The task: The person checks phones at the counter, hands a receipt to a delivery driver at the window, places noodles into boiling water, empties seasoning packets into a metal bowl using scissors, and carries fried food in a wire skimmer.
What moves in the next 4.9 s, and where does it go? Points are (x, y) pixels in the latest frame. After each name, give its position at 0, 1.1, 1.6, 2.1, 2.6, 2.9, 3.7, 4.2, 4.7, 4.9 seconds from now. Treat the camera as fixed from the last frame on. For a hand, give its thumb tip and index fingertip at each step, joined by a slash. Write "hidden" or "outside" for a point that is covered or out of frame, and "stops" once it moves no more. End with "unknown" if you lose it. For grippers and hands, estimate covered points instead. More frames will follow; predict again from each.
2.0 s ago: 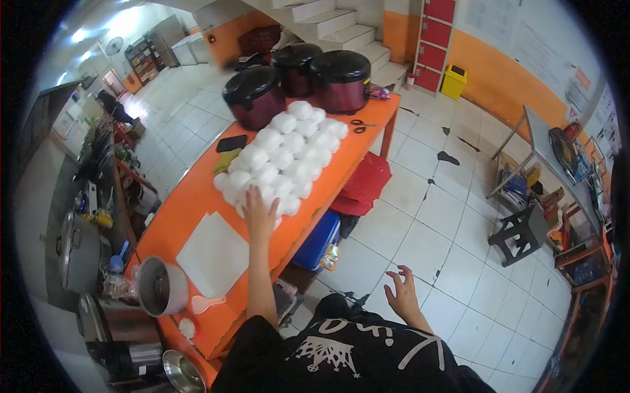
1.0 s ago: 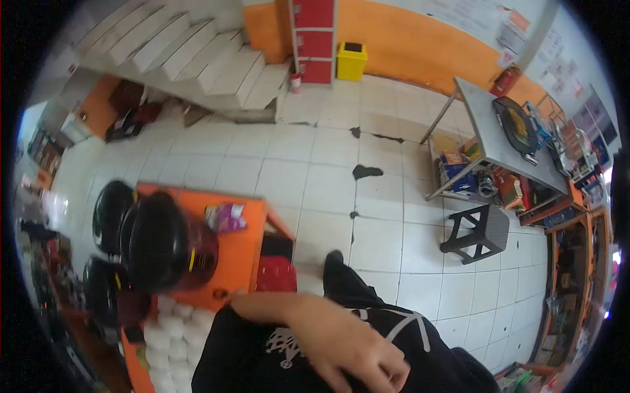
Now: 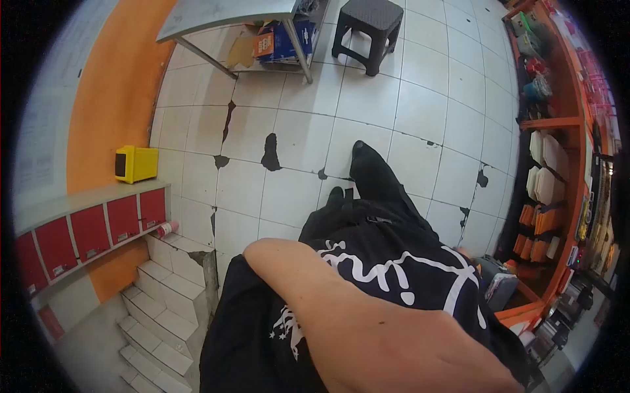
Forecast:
right hand: (451, 244)/(451, 245) (470, 34)/(469, 37) (507, 81)/(508, 86) outside outside/(504, 3) outside unknown

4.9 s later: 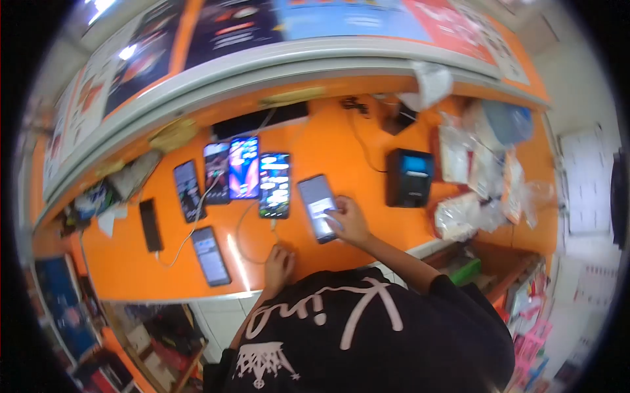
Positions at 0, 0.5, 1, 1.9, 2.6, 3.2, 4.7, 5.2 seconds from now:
red and white food box in a clear bag: (453, 152) (453, 152) (453, 152) (455, 161) (458, 180) (457, 180) hidden hidden
left hand: (292, 253)/(288, 254) (296, 252)/(294, 255) (299, 253)/(296, 255) (304, 243)/(300, 248) stops
right hand: (328, 221)/(327, 212) (334, 223)/(336, 213) (317, 203)/(322, 181) (456, 157)/(460, 156) (458, 207)/(464, 208) (457, 206)/(463, 207) unknown

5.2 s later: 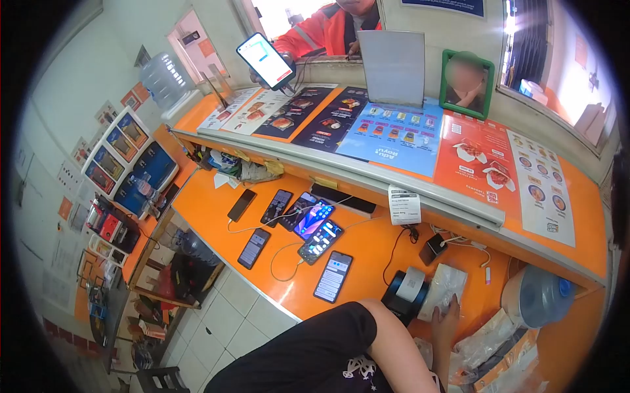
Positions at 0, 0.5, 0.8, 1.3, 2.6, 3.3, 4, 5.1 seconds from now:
red and white food box in a clear bag: (484, 339) (495, 330) (491, 335) (493, 324) (433, 320) (478, 325) (477, 321) hidden

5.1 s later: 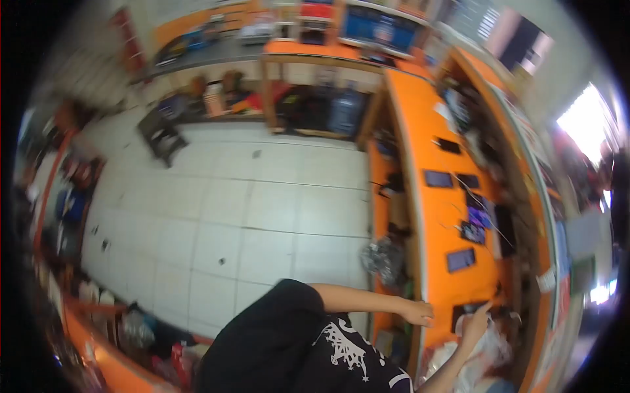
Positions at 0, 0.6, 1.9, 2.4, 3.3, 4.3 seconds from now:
long white printed receipt: hidden (137, 318) (30, 251) hidden hidden hidden
left hand: (428, 321)/(430, 319) (95, 308)/(94, 301) unknown
right hand: (463, 318)/(485, 303) (174, 329)/(172, 328) (29, 248)/(28, 246) unknown

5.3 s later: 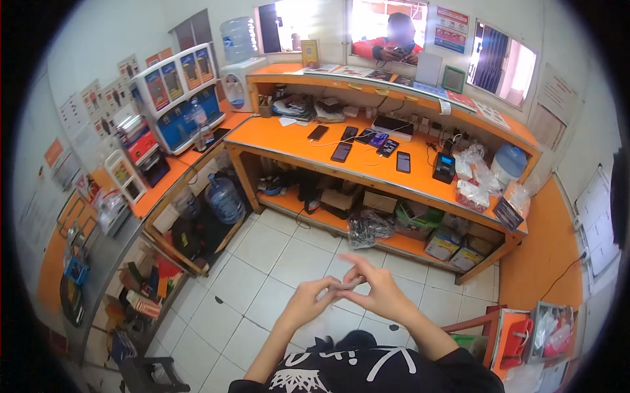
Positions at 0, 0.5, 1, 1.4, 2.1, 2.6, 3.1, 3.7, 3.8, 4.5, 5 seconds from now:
long white printed receipt: (339, 289) (319, 170) (311, 124) (310, 121) (286, 140) (272, 339) hidden hidden hidden hidden hidden
left hand: (340, 293)/(340, 286) (314, 162)/(313, 164) (308, 143)/(307, 145) (307, 142)/(307, 144) (278, 167)/(272, 165) (293, 339)/(280, 346) unknown
right hand: (345, 288)/(344, 271) (394, 86)/(391, 84) (397, 75)/(397, 77) (401, 74)/(402, 78) (345, 86)/(347, 87) (257, 316)/(254, 316) outside unknown

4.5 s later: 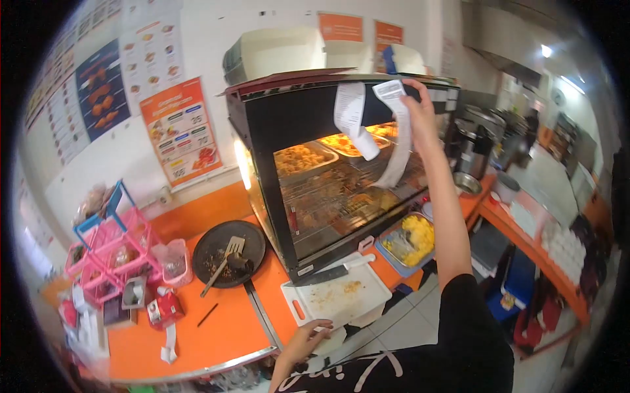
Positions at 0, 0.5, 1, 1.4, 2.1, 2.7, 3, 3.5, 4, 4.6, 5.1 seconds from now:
long white printed receipt: (402, 133) (392, 110) (368, 124) (362, 122) hidden hidden hidden hidden hidden hidden hidden
left hand: (327, 332)/(330, 324) (334, 331)/(332, 325) (355, 330)/(349, 325) (355, 331)/(350, 327) outside unknown
right hand: (401, 98)/(400, 84) (389, 79)/(376, 77) (370, 83)/(369, 75) (372, 85)/(370, 82) outside unknown

